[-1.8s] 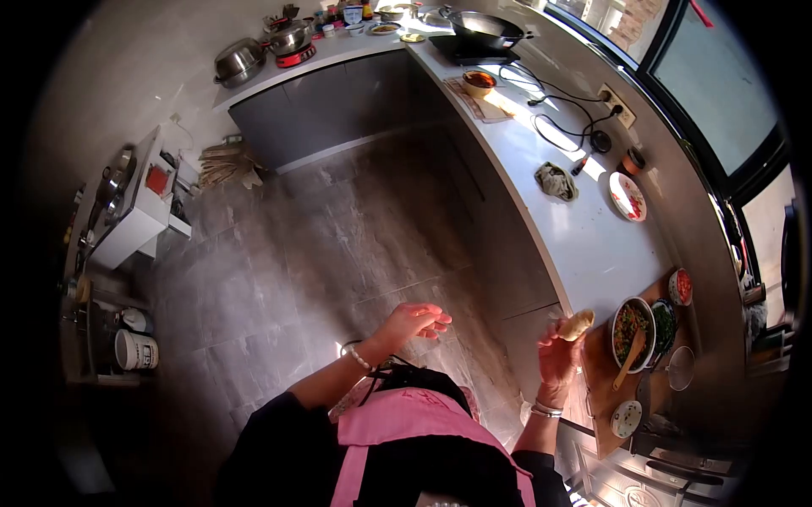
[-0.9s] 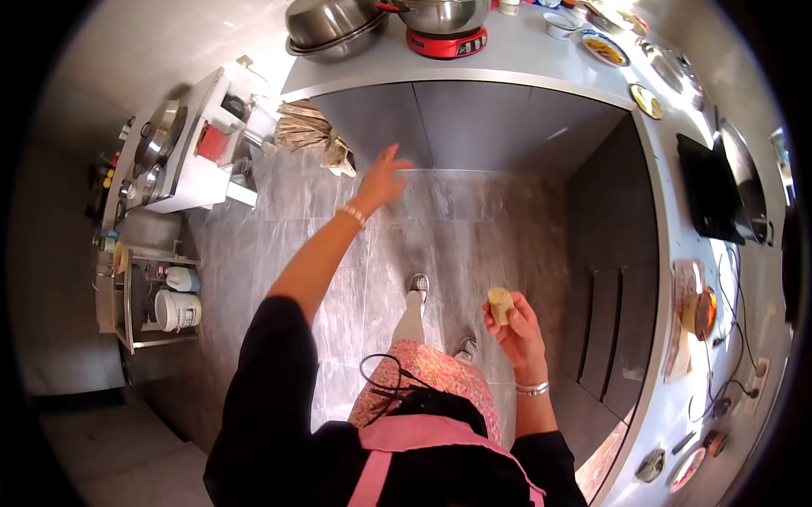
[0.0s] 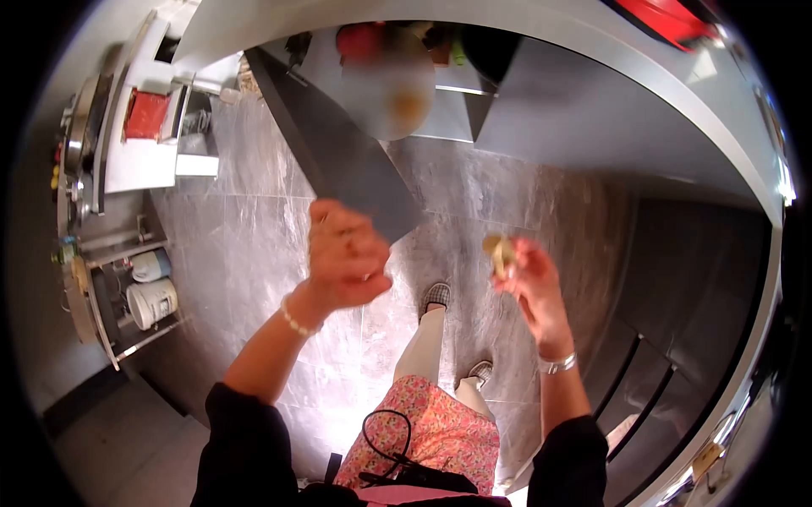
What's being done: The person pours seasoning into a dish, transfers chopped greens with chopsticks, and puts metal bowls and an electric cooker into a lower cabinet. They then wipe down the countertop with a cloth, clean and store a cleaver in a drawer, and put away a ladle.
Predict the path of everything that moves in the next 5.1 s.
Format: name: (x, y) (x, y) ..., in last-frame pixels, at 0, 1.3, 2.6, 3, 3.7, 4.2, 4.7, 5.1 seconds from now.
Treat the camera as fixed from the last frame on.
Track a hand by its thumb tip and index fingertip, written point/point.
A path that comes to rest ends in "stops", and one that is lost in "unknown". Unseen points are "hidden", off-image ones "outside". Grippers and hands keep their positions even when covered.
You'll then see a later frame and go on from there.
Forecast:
grey cabinet door: (336, 146) (408, 106) (399, 92) stops
left hand: (380, 266)/(365, 272) (515, 170)/(497, 171) outside (159, 465)/(155, 479) (88, 387)/(82, 389) (59, 364)/(55, 360) (84, 345)/(87, 344) (80, 317)/(84, 316)
right hand: (510, 265)/(511, 246) (558, 368)/(554, 362) unknown

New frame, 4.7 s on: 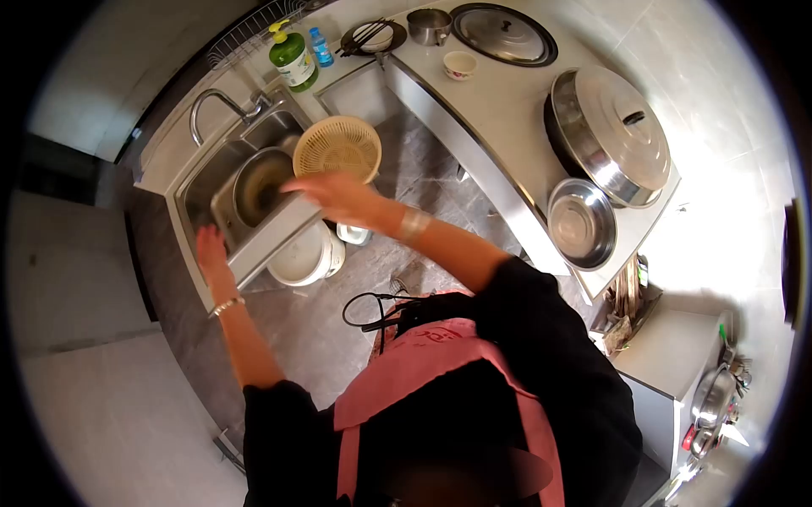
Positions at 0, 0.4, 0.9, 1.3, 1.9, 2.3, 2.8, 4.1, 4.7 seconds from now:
grey cabinet door: (655, 441) (655, 441) (655, 441) (655, 441) (655, 441) (655, 441) (655, 441) (653, 456) (645, 464)
wide steel basin: (581, 223) (581, 223) (583, 250) (607, 378) (582, 489) outside (615, 481) (625, 452) (668, 432)
left hand: (207, 234)/(204, 228) (273, 200)/(271, 197) (352, 157)/(357, 150) (572, 308)/(578, 306) (617, 448)/(620, 444) (652, 429)/(655, 428) (666, 420)/(668, 418) (643, 476)/(645, 476) (633, 488)/(636, 487)
right hand: (307, 201)/(291, 189) (576, 255)/(555, 254) (566, 285)/(560, 282) (580, 405)/(572, 395) (557, 493)/(551, 486) (572, 506)/(570, 500) (597, 487)/(594, 483) (615, 457)/(611, 455) (659, 434)/(656, 433)

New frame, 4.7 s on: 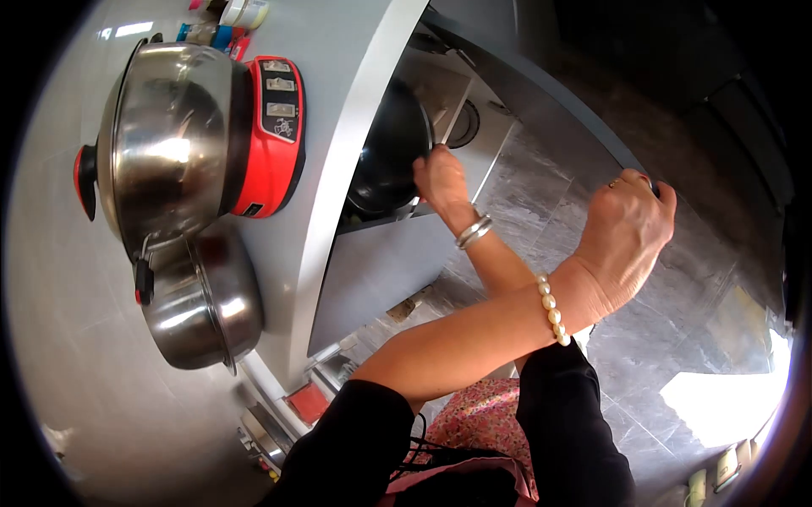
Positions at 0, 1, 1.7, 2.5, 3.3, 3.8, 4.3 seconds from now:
grey cabinet door: (546, 108) (564, 124) (601, 115) stops
wide steel basin: (384, 146) (392, 151) (526, 187) (552, 194) (455, 156) (395, 158) (392, 147)
smaller steel bowl: hidden hidden (383, 164) (501, 187) (428, 165) (379, 166) (380, 144)
left hand: (653, 220)/(648, 192) (637, 215)/(654, 189) (398, 176)/(415, 172) (477, 240)/(484, 239) (430, 215)/(436, 214) (407, 182)/(414, 177) (401, 178)/(415, 180)
right hand: (421, 161)/(431, 162) (427, 170)/(437, 162) (564, 225)/(571, 208) (555, 228)/(569, 213) (512, 198)/(515, 171) (562, 257)/(555, 248) (612, 247)/(611, 235)

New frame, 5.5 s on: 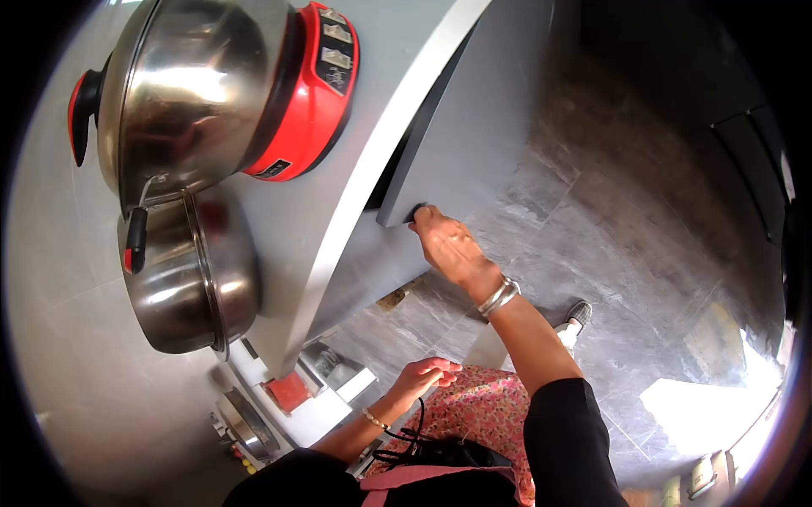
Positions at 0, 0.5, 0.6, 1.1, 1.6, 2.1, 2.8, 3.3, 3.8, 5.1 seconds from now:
grey cabinet door: (463, 133) (474, 137) (482, 122) stops
left hand: (442, 369)/(451, 366) (419, 378)/(429, 377) (416, 386)/(427, 384) (536, 454)/(557, 442) unknown
right hand: (418, 229)/(426, 226) (433, 231)/(420, 224) (481, 267)/(467, 261) (590, 498)/(587, 499) (722, 407)/(715, 411) unknown

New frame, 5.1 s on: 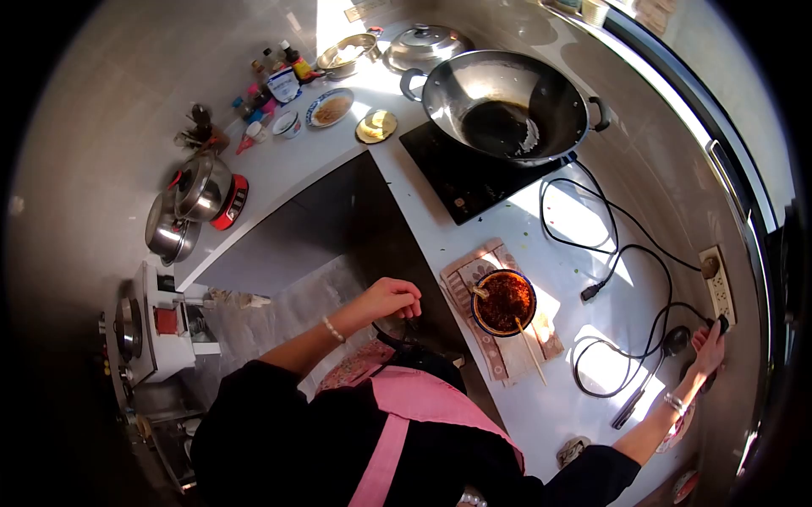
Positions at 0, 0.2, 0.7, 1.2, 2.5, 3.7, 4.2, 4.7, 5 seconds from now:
black power cord: (628, 336) (640, 338) (638, 468) outside (188, 313) (169, 157) (175, 170) (177, 191) (177, 191)
left hand: (413, 298)/(421, 302) (454, 301)/(463, 306) (553, 398)/(609, 378) outside (124, 286)/(121, 288) (160, 182)/(159, 169) (171, 188)/(174, 178) (175, 186)/(177, 181) (165, 190)/(166, 184)
right hand: (718, 323)/(710, 327) (746, 395)/(741, 380) unknown

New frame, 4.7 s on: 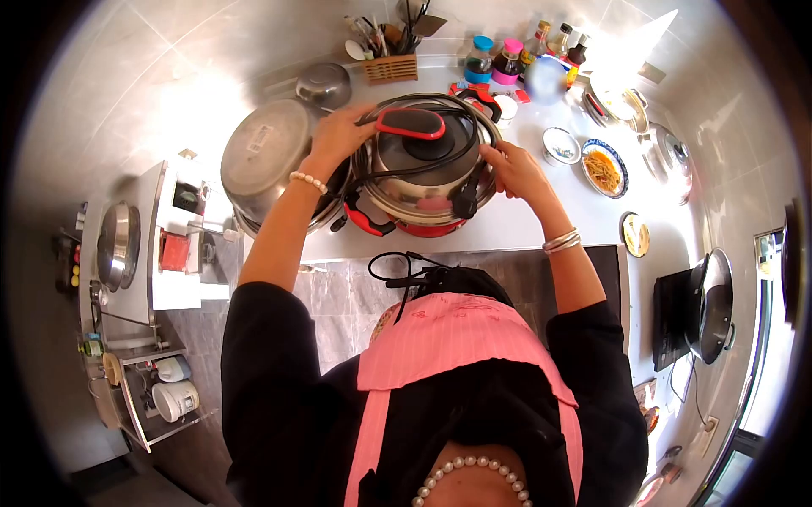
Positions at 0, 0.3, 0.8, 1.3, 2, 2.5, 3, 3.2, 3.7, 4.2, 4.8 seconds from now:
red and steel electric cooker with lid: (422, 162) (422, 162) (421, 159) (481, 189) (477, 236) (520, 388) outside outside (521, 505) (494, 500) outside
left hand: (372, 118)/(369, 106) (337, 109)/(341, 96) (334, 177)/(340, 176) (396, 201)/(393, 189) (397, 210)/(397, 214) (481, 348)/(480, 348) (505, 494)/(502, 493) (512, 502)/(508, 502) (513, 506)/(512, 506) outside outside
right hand: (481, 149)/(493, 155) (498, 120)/(499, 117) (480, 105)/(483, 108) (552, 162)/(552, 160) (563, 230)/(562, 224) (577, 414)/(581, 410) outside outside outside outside outside

